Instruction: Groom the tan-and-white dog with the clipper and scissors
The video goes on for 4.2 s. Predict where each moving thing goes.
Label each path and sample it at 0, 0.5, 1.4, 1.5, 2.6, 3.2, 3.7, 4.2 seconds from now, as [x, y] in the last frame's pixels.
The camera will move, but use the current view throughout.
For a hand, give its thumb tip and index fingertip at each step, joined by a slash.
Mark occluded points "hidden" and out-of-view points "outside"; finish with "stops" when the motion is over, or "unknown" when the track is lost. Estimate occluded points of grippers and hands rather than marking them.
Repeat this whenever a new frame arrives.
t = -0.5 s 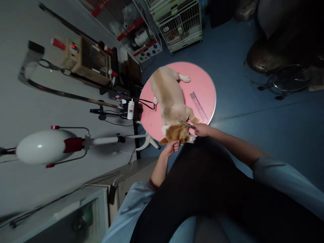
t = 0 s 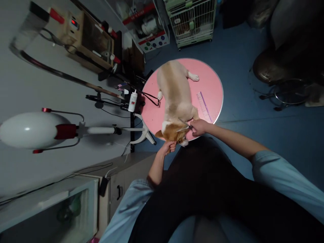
metal grooming scissors: [186, 128] [179, 127] [172, 126] [172, 127] [179, 128] stops
left hand: [177, 141]/[174, 144] [162, 141]/[159, 142] [155, 139]/[152, 140] [155, 139]/[152, 141] [164, 144]/[162, 145] [166, 145]/[164, 146] stops
right hand: [195, 131]/[192, 127] [181, 134]/[179, 131] [174, 134]/[174, 131] [176, 133]/[175, 131] [183, 136]/[182, 133] [185, 134]/[182, 131] [185, 136]/[183, 135] [184, 135]/[182, 131]

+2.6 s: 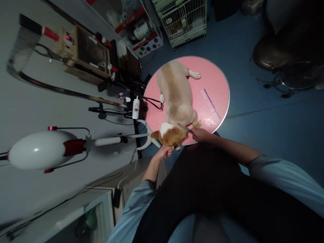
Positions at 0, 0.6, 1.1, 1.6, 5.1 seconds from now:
metal grooming scissors: [186, 129] [187, 128] [187, 129] [184, 129] [191, 106]
left hand: [174, 148]/[172, 149] [176, 148]/[174, 149] [177, 149]/[175, 149] [178, 149]/[175, 149] [192, 145]/[189, 138]
right hand: [192, 136]/[190, 134] [193, 135]/[190, 132] [194, 136]/[192, 135] [193, 135]/[190, 131] [195, 107]/[197, 107]

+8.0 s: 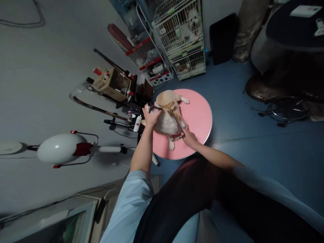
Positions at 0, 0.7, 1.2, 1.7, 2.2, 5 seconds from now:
metal grooming scissors: [179, 127] [176, 136] [174, 133] [175, 137] [177, 136] [168, 137]
left hand: [160, 112]/[151, 106] [158, 105]/[150, 101] [158, 104]/[151, 100] [157, 106]/[150, 101] [156, 108]/[149, 104] [165, 102]/[160, 94]
right hand: [185, 136]/[183, 133] [168, 144]/[170, 142] [168, 141]/[170, 136] [171, 142]/[172, 139] [173, 144]/[174, 139] [165, 140]/[169, 134]

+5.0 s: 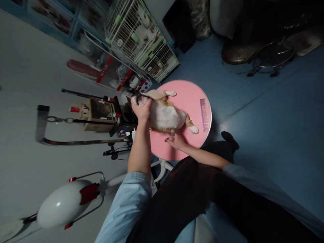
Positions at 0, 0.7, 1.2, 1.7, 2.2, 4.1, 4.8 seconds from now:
metal grooming scissors: [171, 136] [175, 134] [178, 133] [175, 135] [172, 138] [179, 128] [184, 130]
left hand: [148, 100]/[139, 94] [147, 105]/[138, 102] [146, 108]/[137, 106] [146, 108]/[135, 107] [146, 106]/[136, 103] [139, 122]/[131, 122] [141, 116]/[132, 119]

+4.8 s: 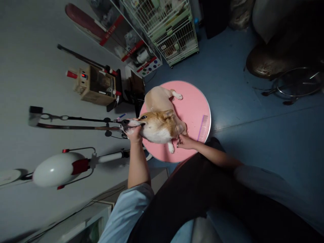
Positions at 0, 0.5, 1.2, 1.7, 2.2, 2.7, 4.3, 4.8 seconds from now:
metal grooming scissors: [178, 139] [177, 139] [174, 137] [175, 136] [170, 132] [174, 134] [167, 134] [175, 136]
left hand: [140, 122]/[130, 121] [142, 120]/[134, 118] [144, 116]/[139, 114] [144, 114]/[138, 111] unknown
right hand: [176, 145]/[176, 140] [172, 146]/[173, 141] [171, 144]/[172, 138] [173, 142]/[173, 138] [166, 141]/[168, 135] [168, 137]/[170, 132] [162, 144]/[166, 139] [169, 147]/[171, 140]

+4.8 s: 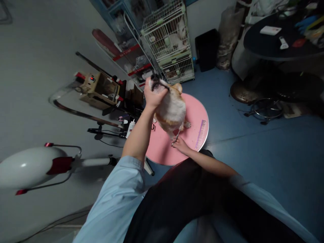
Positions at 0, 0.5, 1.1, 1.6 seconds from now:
metal grooming scissors: [178, 134] [185, 123] [187, 124] [185, 126]
left hand: [169, 86]/[157, 78] [173, 82]/[163, 73] [165, 82]/[154, 67] [160, 84]/[150, 68]
right hand: [171, 144]/[173, 138] [195, 129]/[194, 126] [195, 126]/[190, 127] [192, 128]/[188, 128]

